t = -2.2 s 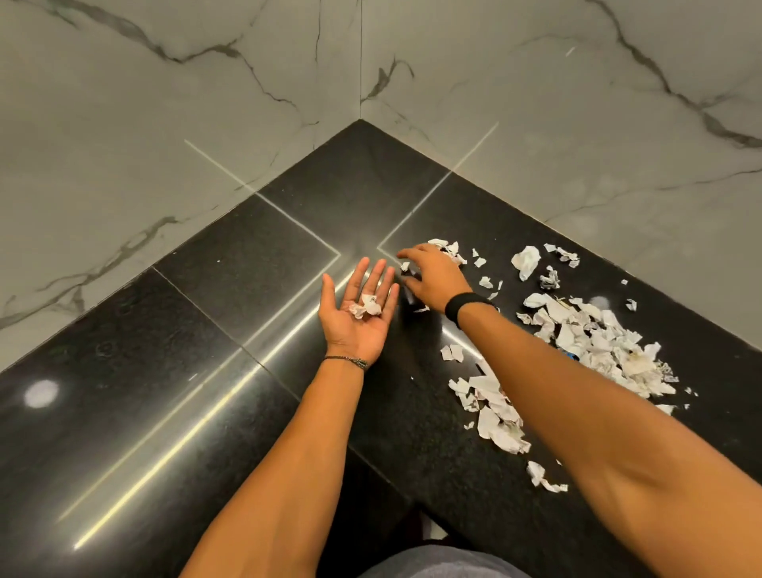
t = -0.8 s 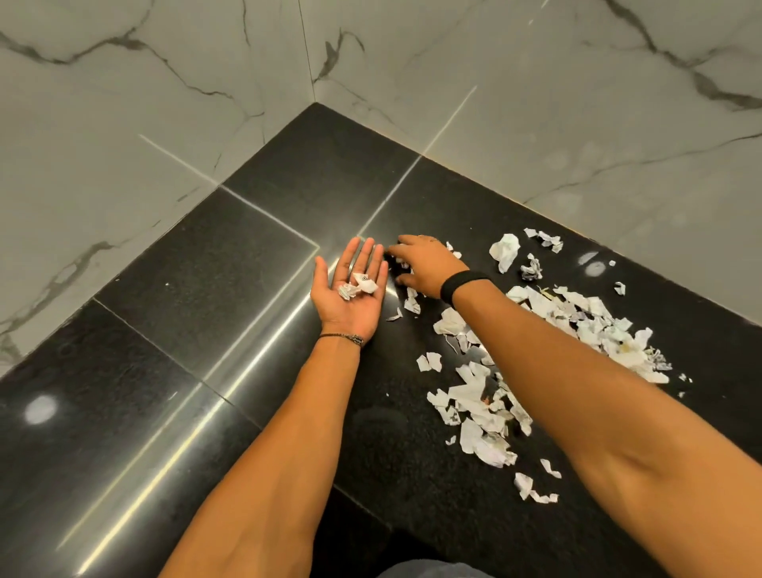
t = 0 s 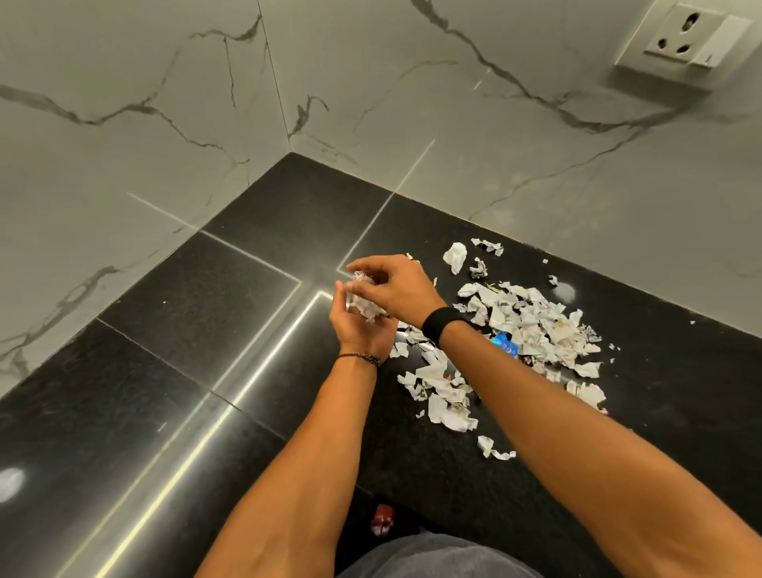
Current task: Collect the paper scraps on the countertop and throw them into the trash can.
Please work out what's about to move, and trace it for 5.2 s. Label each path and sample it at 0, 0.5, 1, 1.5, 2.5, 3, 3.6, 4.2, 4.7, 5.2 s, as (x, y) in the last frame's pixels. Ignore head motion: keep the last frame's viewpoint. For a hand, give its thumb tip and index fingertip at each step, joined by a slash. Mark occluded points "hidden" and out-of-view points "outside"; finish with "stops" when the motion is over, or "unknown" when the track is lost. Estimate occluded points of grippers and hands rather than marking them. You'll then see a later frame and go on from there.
bunch of white paper scraps: (364, 303) (345, 303) (344, 310) (358, 320) (307, 339) (343, 330) (322, 349) (355, 352) (353, 357) (364, 359)
left hand: (348, 280)/(382, 270) (332, 289)/(352, 273) (337, 296)/(345, 278) (331, 301)/(367, 291) (284, 323)/(306, 304) (327, 309)/(347, 292) (302, 332)/(323, 311) (336, 331)/(358, 314) (333, 337)/(357, 320) (344, 339)/(366, 324)
right hand: (349, 283)/(348, 271) (384, 289)/(379, 274) (389, 327)/(383, 326) (351, 295)/(352, 293) (364, 332)/(356, 333) (350, 308)/(345, 306) (372, 361)/(365, 356) (368, 336)/(369, 329) (395, 396)/(392, 359) (401, 339)/(402, 332)

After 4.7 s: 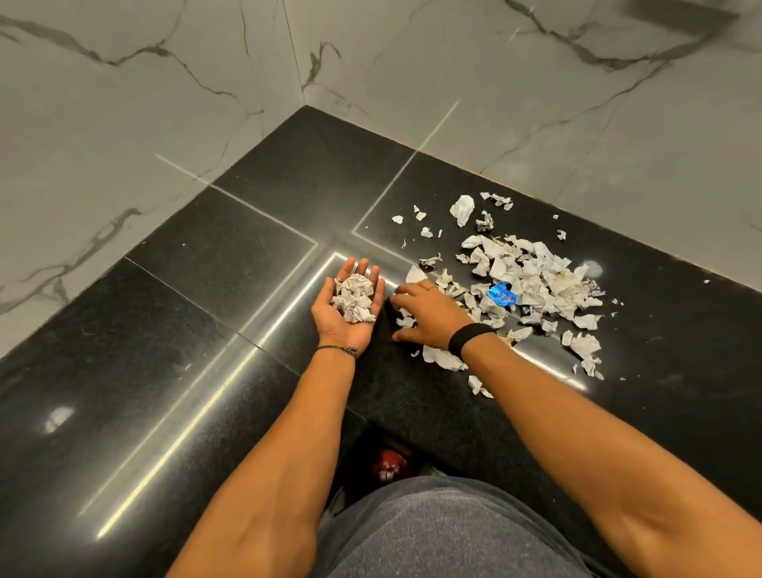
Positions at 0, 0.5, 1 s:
bunch of white paper scraps: (354, 298) (364, 300) (378, 299)
left hand: (335, 278)/(358, 263) (346, 280)/(367, 267) (367, 273)/(389, 264)
right hand: (393, 335)/(392, 303) (398, 279)/(399, 272) (367, 267)/(370, 256)

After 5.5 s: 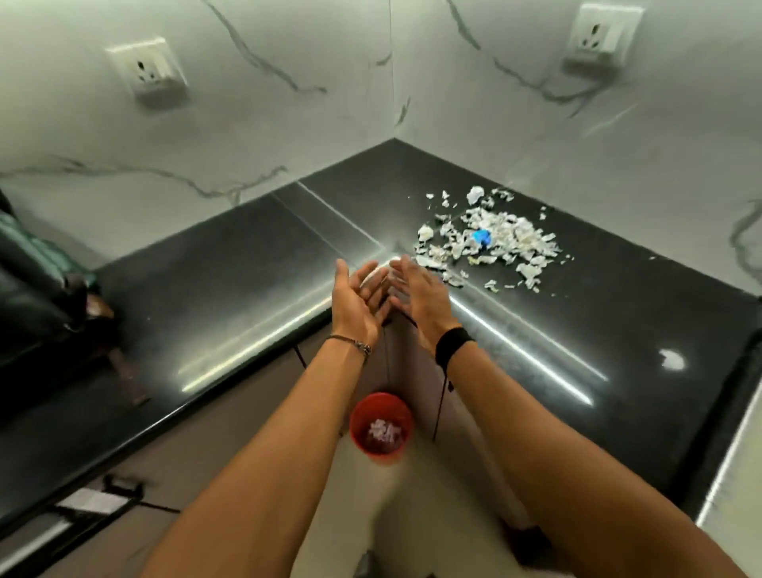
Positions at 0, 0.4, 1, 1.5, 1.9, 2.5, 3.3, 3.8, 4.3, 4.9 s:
bunch of white paper scraps: (425, 234) (425, 234) (425, 234) (425, 234) (424, 239) (401, 224) (390, 240) (417, 245) (409, 243) (392, 245)
right hand: (403, 260)/(386, 267) (412, 255)/(405, 253) (404, 225)/(406, 222) (414, 231)/(417, 225) (415, 238)/(419, 230) (407, 191)/(410, 198) (427, 254)/(422, 255) (414, 212)/(414, 211) (434, 217)/(432, 215) (405, 257)/(413, 241)

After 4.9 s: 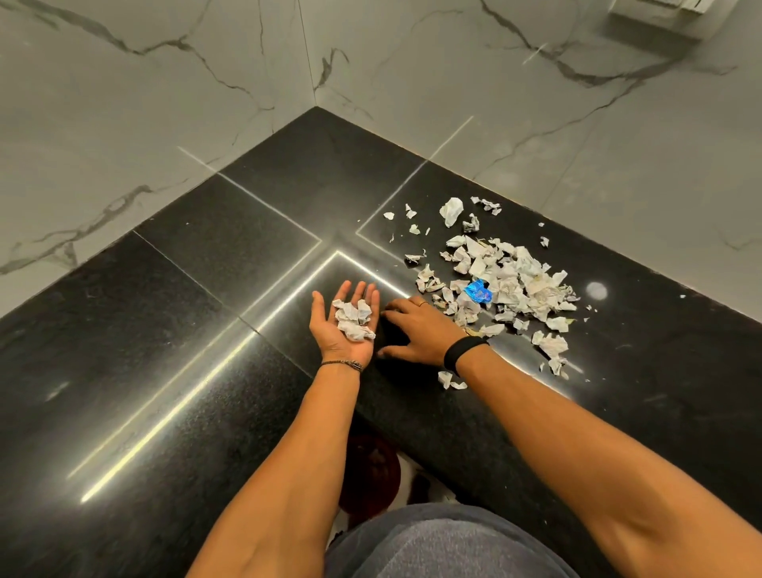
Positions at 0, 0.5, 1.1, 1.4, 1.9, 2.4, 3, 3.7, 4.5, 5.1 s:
bunch of white paper scraps: (354, 319) (371, 317) (390, 328) (392, 328) (414, 336) (414, 344) (432, 354) (448, 351) (472, 356) (474, 337)
left hand: (326, 289)/(356, 287) (347, 285)/(373, 286) (372, 291)/(403, 287) (372, 296)/(401, 292) (398, 302)/(430, 304) (403, 309)/(432, 312) (426, 317)/(453, 318) (437, 315)/(465, 318) (465, 313)/(495, 318) (463, 302)/(487, 305)
right hand: (380, 351)/(384, 311) (422, 338)/(414, 335) (392, 304)/(386, 302) (411, 304)/(404, 297) (440, 372)/(452, 346) (462, 382)/(455, 374) (445, 342)/(439, 330) (506, 387)/(511, 363) (479, 334)/(475, 330) (512, 371)/(528, 339)

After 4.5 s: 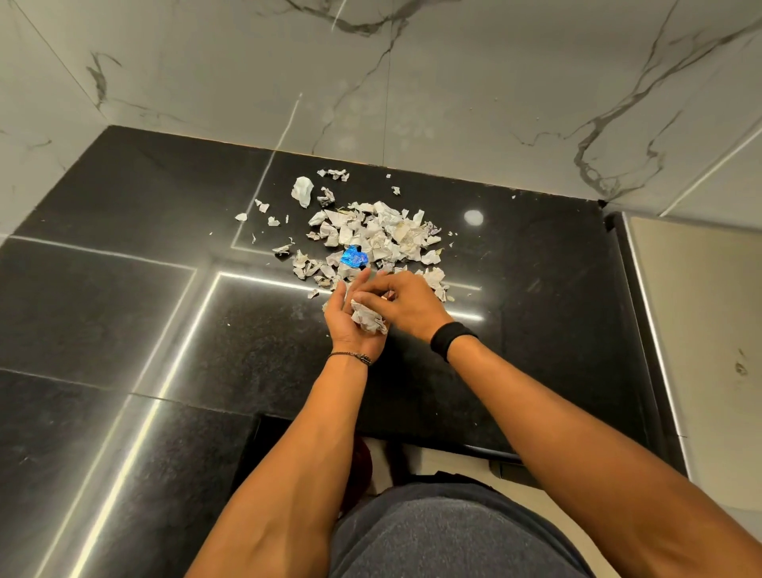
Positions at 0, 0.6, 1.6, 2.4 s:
bunch of white paper scraps: (368, 317) (365, 298) (340, 298) (283, 322)
left hand: (346, 281)/(375, 274) (340, 273)/(364, 266) (316, 273)/(342, 267) (279, 294)/(296, 276)
right hand: (359, 295)/(356, 293) (408, 314)/(412, 281) (323, 304)/(326, 282) (294, 276)/(282, 279)

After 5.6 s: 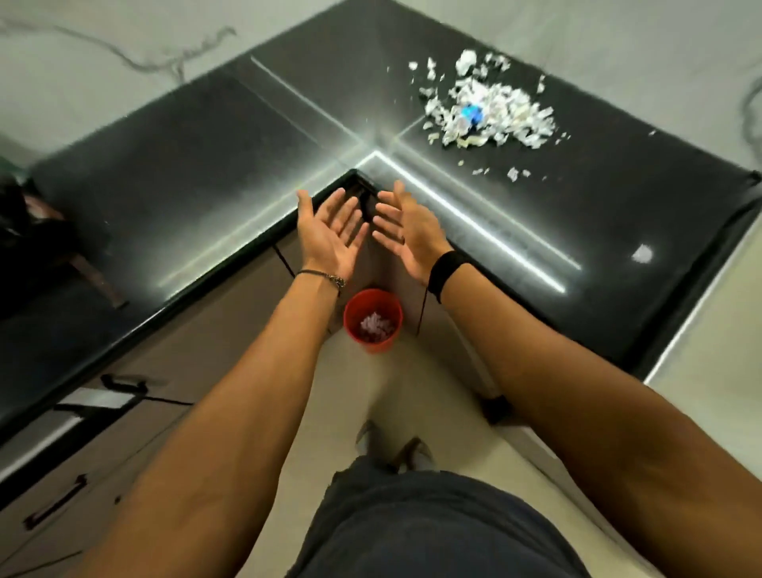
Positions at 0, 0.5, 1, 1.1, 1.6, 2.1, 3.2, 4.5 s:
small white paper scraps: (513, 174) (513, 174) (513, 174) (513, 174) (513, 174) (525, 170) (469, 155) (442, 158)
right hand: (394, 186)/(376, 197) (450, 163)/(434, 167) (512, 141)/(508, 140) (518, 150)/(521, 145) (509, 172)/(523, 167) (521, 170)/(527, 162) (500, 129)/(503, 123) (461, 127)/(459, 113)

